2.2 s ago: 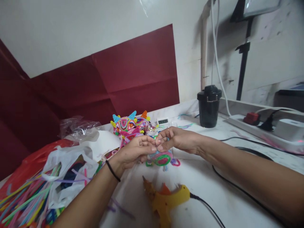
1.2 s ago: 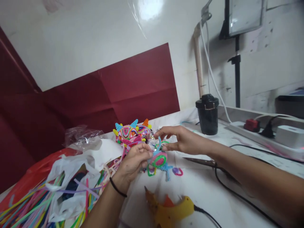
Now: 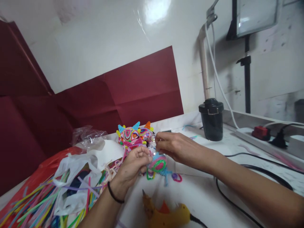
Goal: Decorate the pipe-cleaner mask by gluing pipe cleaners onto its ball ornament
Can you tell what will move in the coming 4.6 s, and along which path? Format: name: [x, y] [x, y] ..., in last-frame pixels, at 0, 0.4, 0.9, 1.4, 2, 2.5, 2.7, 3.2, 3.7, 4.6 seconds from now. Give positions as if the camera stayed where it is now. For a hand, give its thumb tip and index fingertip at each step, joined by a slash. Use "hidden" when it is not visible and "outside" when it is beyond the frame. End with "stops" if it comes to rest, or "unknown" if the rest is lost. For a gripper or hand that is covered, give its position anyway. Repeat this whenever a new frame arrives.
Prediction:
clear ball ornament with pink, green and blue pipe-cleaner spiral: [158, 162] [155, 159] [154, 159] [153, 154] [156, 145] [154, 145] [154, 145] [153, 143] stops
left hand: [153, 158]/[149, 155] [152, 157]/[148, 154] [151, 158]/[147, 154] [151, 151]/[147, 150] [153, 143]/[150, 143] [151, 144]/[148, 143] [151, 143]/[148, 142] [149, 142]/[146, 142] stops
right hand: [159, 150]/[160, 154] [157, 147]/[160, 153] [158, 150]/[163, 156] [157, 147]/[161, 154] [162, 139]/[162, 143] [161, 139]/[160, 143] [162, 138]/[160, 141] [163, 138]/[157, 139] [162, 137]/[156, 136] [162, 133]/[163, 138]

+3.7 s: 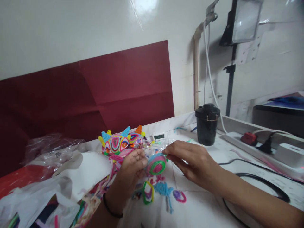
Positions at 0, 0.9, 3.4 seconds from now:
clear ball ornament with pink, green and blue pipe-cleaner spiral: [156, 162] [158, 162] [119, 144]
left hand: [149, 161]/[145, 158] [151, 162]/[145, 161] [111, 145]/[106, 148]
right hand: [170, 156]/[163, 155] [169, 150]/[172, 158] [195, 189]/[181, 186]

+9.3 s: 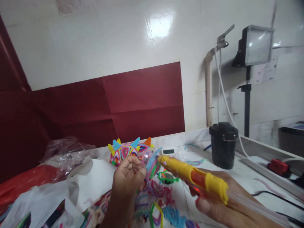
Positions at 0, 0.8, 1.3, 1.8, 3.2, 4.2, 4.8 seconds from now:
yellow hot glue gun: [195, 177] [195, 178] [195, 178] [196, 179] [196, 177] [197, 174] [198, 168]
right hand: [193, 201]/[194, 208] [194, 203]/[191, 204] [194, 206]/[180, 194] [195, 205]/[189, 205] [201, 201]/[186, 178] [199, 202]/[177, 171] [197, 193]/[176, 167]

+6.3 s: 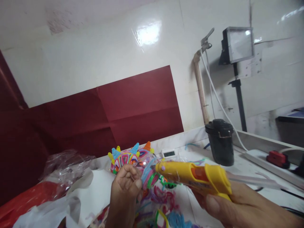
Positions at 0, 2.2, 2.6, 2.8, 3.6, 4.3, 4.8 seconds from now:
clear ball ornament with pink, green and blue pipe-cleaner spiral: [149, 172] [146, 170] [167, 180] [169, 183] [169, 184] stops
left hand: [142, 177]/[134, 178] [140, 175]/[134, 174] [160, 187]/[151, 182] [162, 190]/[154, 184] [163, 186]/[153, 183] [164, 186]/[152, 185] [163, 187]/[154, 186]

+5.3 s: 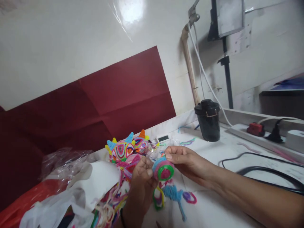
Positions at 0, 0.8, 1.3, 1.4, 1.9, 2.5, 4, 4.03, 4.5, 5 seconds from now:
clear ball ornament with pink, green and blue pipe-cleaner spiral: [162, 167] [165, 176] [164, 178] [164, 179] [165, 179] [164, 175] [125, 160] [124, 159] [101, 163] hidden
pink pipe cleaner: hidden hidden hidden hidden hidden hidden [157, 179] [157, 179] [157, 173] [160, 160]
left hand: [153, 169]/[149, 168] [165, 176]/[162, 174] [163, 176]/[158, 174] [163, 176]/[159, 174] [165, 178]/[159, 175] [161, 173]/[156, 174] unknown
right hand: [165, 158]/[169, 161] [161, 179]/[167, 175] [164, 173]/[162, 170] [163, 172]/[162, 170] [166, 177]/[166, 173] [163, 169]/[161, 167] [183, 205]/[173, 216] [179, 199]/[170, 208] [153, 172]/[154, 169] [154, 153]/[160, 154]

